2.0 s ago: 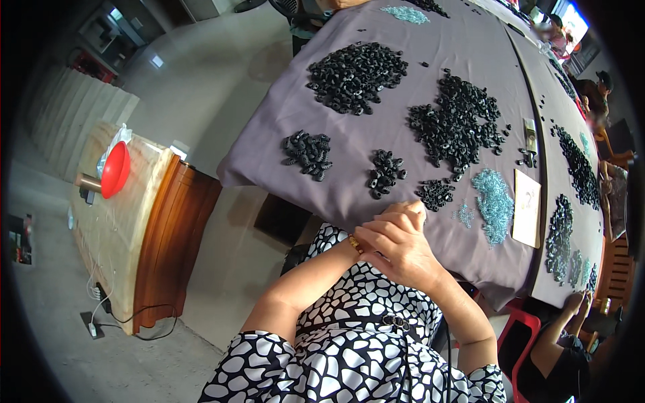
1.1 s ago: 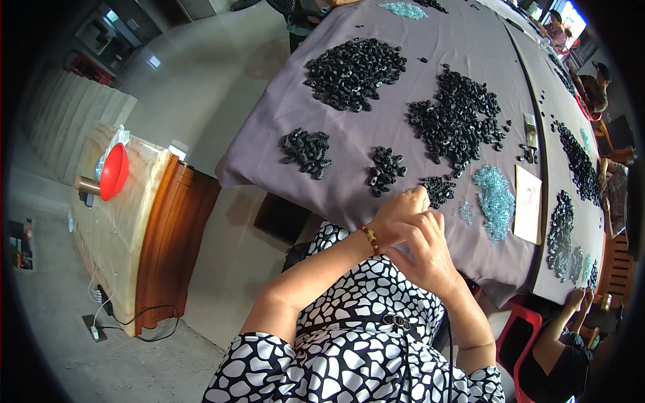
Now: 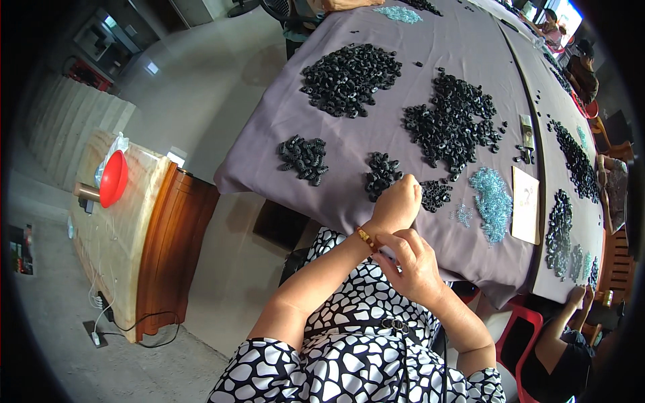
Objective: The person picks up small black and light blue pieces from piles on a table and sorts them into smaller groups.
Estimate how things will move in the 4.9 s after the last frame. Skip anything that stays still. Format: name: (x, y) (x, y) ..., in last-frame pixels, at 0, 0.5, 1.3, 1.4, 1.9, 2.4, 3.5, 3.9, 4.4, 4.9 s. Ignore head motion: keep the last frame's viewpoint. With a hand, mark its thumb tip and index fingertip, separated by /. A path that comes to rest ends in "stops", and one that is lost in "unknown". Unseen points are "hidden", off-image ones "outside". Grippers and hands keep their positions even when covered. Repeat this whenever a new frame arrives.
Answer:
black oval plastic shell: hidden (418, 207) (409, 218) (408, 218) (409, 219) (413, 221) stops
tiny translucent light blue piece: hidden hidden hidden hidden (460, 212) (433, 222) (424, 223) hidden hidden hidden
left hand: (418, 181)/(411, 183) (415, 196)/(422, 203) (419, 216)/(421, 219) (419, 216)/(421, 219) (416, 218)/(418, 218) (417, 219)/(420, 219) stops
right hand: (380, 252)/(382, 235) (435, 226)/(438, 215) (451, 220)/(455, 208) (451, 220)/(455, 209) (450, 218)/(455, 217) (433, 225)/(434, 222) (427, 227)/(428, 221) (424, 228)/(425, 220) (441, 223)/(439, 207) (435, 218)/(435, 208)

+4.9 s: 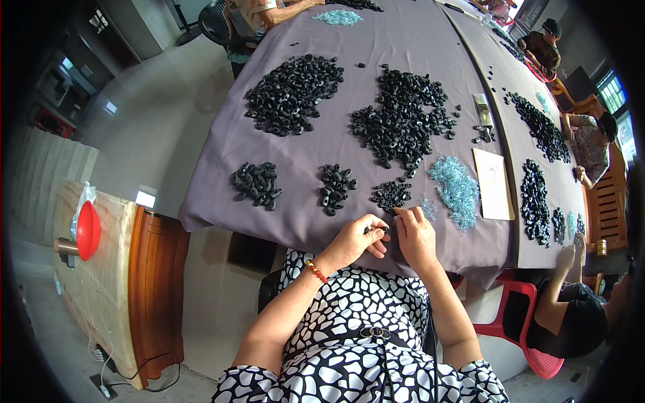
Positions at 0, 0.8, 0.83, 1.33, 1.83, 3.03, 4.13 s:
small black plastic insert: hidden hidden hidden hidden hidden (395, 212) (392, 225)

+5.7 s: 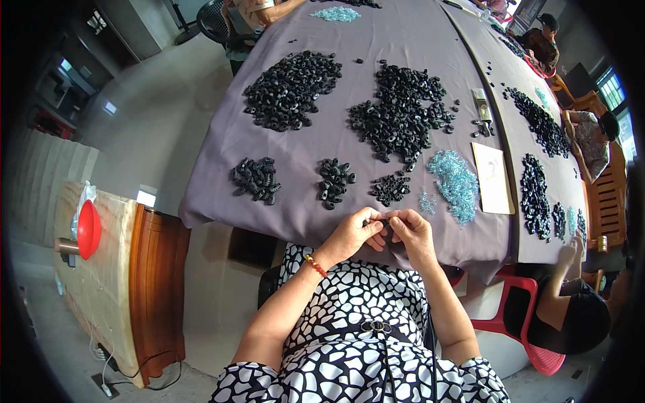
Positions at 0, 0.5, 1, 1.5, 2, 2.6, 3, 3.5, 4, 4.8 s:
right hand: (392, 217)/(388, 214) (392, 216)/(387, 214) (390, 216)/(388, 216) (390, 215)/(390, 218) (389, 214)/(392, 222) stops

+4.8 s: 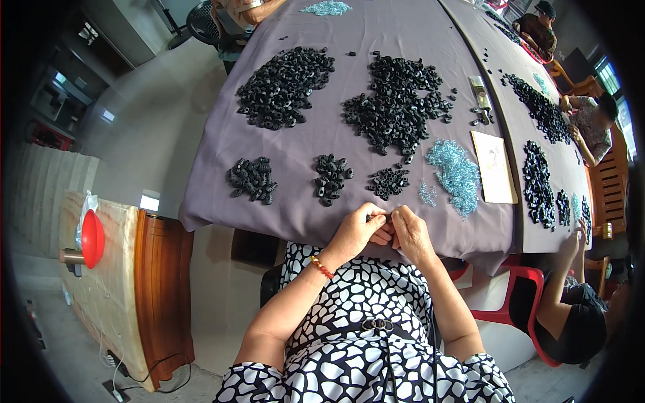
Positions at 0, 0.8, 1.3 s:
right hand: (393, 209)/(393, 221) (390, 214)/(393, 225) (385, 220)/(393, 226)

